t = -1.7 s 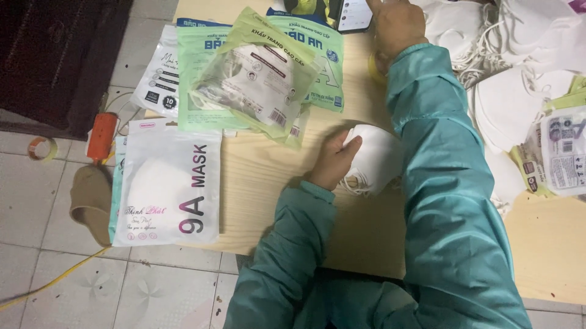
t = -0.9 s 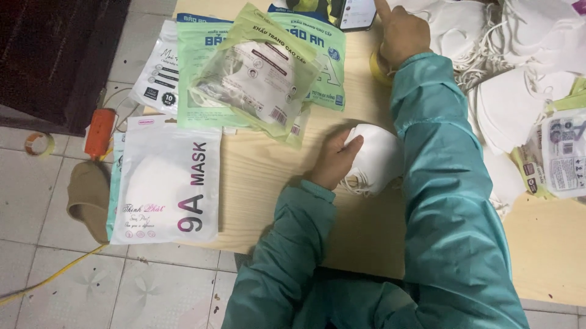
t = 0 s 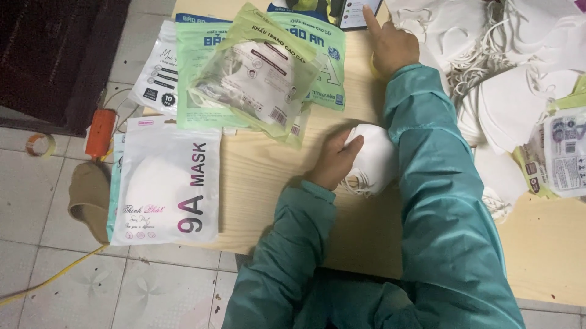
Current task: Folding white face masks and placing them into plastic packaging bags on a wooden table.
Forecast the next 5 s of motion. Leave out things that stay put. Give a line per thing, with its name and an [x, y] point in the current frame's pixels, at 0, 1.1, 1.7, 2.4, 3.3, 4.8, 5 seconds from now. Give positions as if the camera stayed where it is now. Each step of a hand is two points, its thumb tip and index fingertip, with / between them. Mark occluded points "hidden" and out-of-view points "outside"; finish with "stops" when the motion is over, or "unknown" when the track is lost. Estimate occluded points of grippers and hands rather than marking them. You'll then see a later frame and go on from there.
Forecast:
stack of white folded masks: [370, 159] [372, 158] [377, 159] [363, 155] [367, 165] [373, 175] [378, 185]
white folded face mask: hidden hidden hidden [422, 155] [395, 182] [410, 198] [405, 199]
left hand: [361, 137]/[365, 124] [361, 137]/[355, 125] [360, 137]/[364, 129] [346, 134]/[348, 127] [363, 145]/[368, 136] [359, 148]/[372, 145] [371, 157]/[386, 155]
right hand: [380, 45]/[366, 7] [397, 23]/outside [390, 45]/outside [427, 158]/[446, 136] [401, 161]/[410, 151] [424, 168]/[429, 161] [409, 172]/[415, 164]

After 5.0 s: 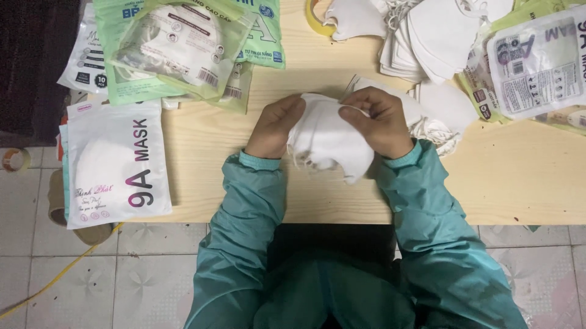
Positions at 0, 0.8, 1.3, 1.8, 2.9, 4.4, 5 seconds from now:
stack of white folded masks: [313, 128] [323, 130] [320, 122] [306, 116] [312, 120] [323, 133] [325, 136]
white folded face mask: [396, 99] [396, 99] [380, 101] [369, 103] [370, 107] [343, 135] [336, 136]
left hand: [300, 100]/[315, 96] [305, 101]/[316, 91] [306, 101]/[306, 84] [290, 100]/[275, 60] [289, 97]/[293, 92] [312, 104]/[325, 101] [320, 108]/[333, 105]
right hand: [341, 110]/[344, 100] [345, 98]/[349, 93] [364, 87]/[364, 81] [373, 102]/[386, 69] [369, 93]/[375, 77] [350, 115]/[351, 92] [343, 115]/[342, 104]

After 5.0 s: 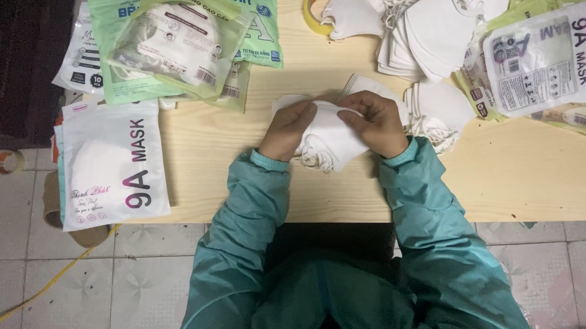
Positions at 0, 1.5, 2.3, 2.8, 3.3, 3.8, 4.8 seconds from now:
stack of white folded masks: [324, 133] [312, 119] [308, 121] [317, 130] [313, 127] [328, 128] [310, 120]
white folded face mask: [374, 90] [363, 100] [356, 123] [339, 130] [349, 131] [331, 126] hidden
white folded face mask: hidden hidden hidden [357, 85] [357, 85] [357, 85] [388, 79]
left hand: [319, 106]/[332, 102] [293, 96]/[299, 90] [300, 96]/[307, 88] [311, 103]/[324, 98] [307, 98]/[314, 88] [310, 105]/[316, 97] [293, 100]/[298, 93]
right hand: [342, 113]/[341, 101] [369, 104]/[380, 72] [365, 103]/[369, 80] [344, 111]/[349, 97] [353, 110]/[361, 95] [350, 95]/[355, 86] [415, 75]/[428, 60]

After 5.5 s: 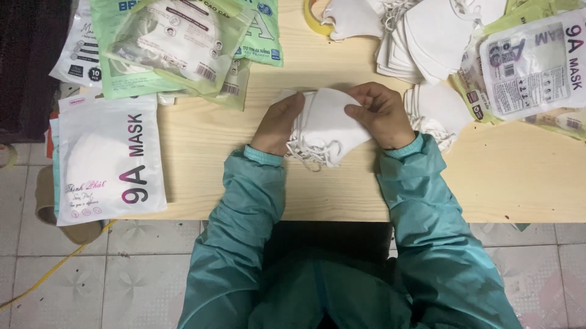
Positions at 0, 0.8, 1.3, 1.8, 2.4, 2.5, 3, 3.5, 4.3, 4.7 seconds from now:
stack of white folded masks: [315, 125] [322, 128] [240, 91] [299, 100] [322, 118] [319, 118] [325, 126] [322, 128] [316, 127] [324, 128]
small stack of white masks: hidden hidden [295, 124] [348, 118] [366, 98] stops
white folded face mask: hidden hidden hidden hidden [385, 76] [377, 90] [330, 125] hidden hidden hidden
white folded face mask: hidden hidden hidden hidden hidden hidden hidden [370, 99] [338, 119] [333, 124]
left hand: [303, 95]/[314, 94] [308, 99]/[317, 94] [242, 90]/[241, 74] [268, 85]/[269, 72] [303, 108]/[316, 99] [304, 108]/[316, 99] [314, 106]/[318, 105] [310, 106]/[308, 104] [305, 97]/[315, 89] [310, 103]/[317, 94]
right hand: [344, 108]/[349, 92] [342, 111]/[346, 100] [306, 118]/[321, 90] [355, 116]/[355, 83] [416, 68]/[413, 62] [392, 77]/[392, 77] [362, 92]/[361, 87] [386, 99]/[395, 79] [350, 102]/[356, 95] [342, 106]/[347, 99]

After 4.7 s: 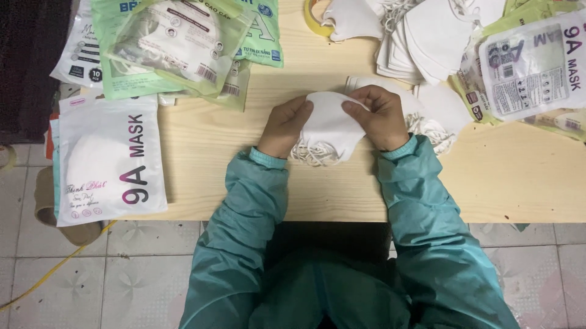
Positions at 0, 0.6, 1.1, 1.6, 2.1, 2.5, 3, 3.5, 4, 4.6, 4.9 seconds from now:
stack of white folded masks: [324, 127] [324, 125] [321, 125] [315, 125] [313, 126] [321, 126] [326, 124] [324, 124] [312, 124] [320, 112] [244, 87]
white folded face mask: hidden [371, 100] [389, 78] [340, 115] [341, 114] [334, 120] hidden hidden hidden hidden hidden
white folded face mask: hidden hidden hidden hidden hidden hidden [365, 97] [366, 92] [350, 113] [328, 107] hidden
small stack of white masks: hidden hidden hidden hidden hidden hidden hidden hidden hidden [313, 147] [308, 127]
left hand: [310, 102]/[317, 93] [306, 98]/[310, 92] [300, 101]/[311, 95] [301, 97]/[308, 91] [302, 98]/[311, 94] [303, 99]/[314, 94] [304, 100]/[310, 94] [305, 102]/[310, 96] [303, 98]/[308, 91] [300, 98]/[302, 86] [254, 83]/[254, 73]
right hand: [342, 106]/[347, 98] [389, 103]/[400, 78] [426, 67]/[434, 61] [359, 100]/[364, 88] [365, 89]/[364, 84] [353, 99]/[357, 92] [386, 89]/[384, 82] [386, 85]/[392, 76] [364, 103]/[372, 85] [361, 90]/[360, 87] [316, 118]/[329, 91]

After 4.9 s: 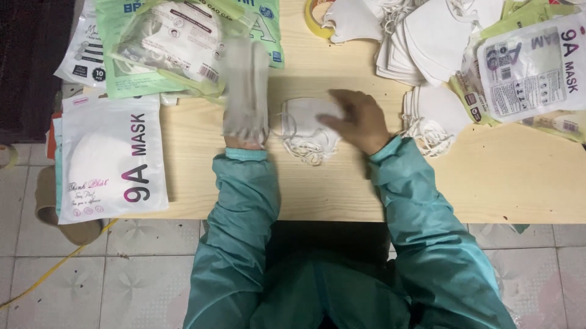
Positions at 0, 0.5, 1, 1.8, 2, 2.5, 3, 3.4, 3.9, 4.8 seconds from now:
stack of white folded masks: [246, 87] [302, 97] [309, 112] [315, 120] [318, 117] [314, 114] [315, 117] [304, 117] [312, 115] [304, 103]
small stack of white masks: [309, 126] [361, 116] [389, 105] [389, 105] [389, 105] [389, 105] [389, 105] [389, 105] hidden hidden
white folded face mask: hidden hidden [381, 93] [329, 118] [324, 114] hidden hidden hidden hidden hidden
white folded face mask: hidden hidden hidden hidden hidden [373, 101] [375, 103] [339, 111] [316, 111] hidden
left hand: [256, 83]/[256, 73] [276, 89]/[279, 77] [290, 95]/[292, 83] [306, 103]/[310, 91] [302, 101]/[304, 90] [294, 102]/[282, 72] [293, 107]/[305, 90] [300, 94]/[303, 87] [297, 95]/[301, 94] [297, 84]/[292, 102]
right hand: [317, 118]/[330, 92] [372, 117]/[379, 88] [406, 75]/[408, 67] [342, 103]/[344, 99] [352, 95]/[353, 87] [382, 104]/[401, 77] [399, 88]/[397, 79] [360, 90]/[360, 82] [299, 10]/outside outside

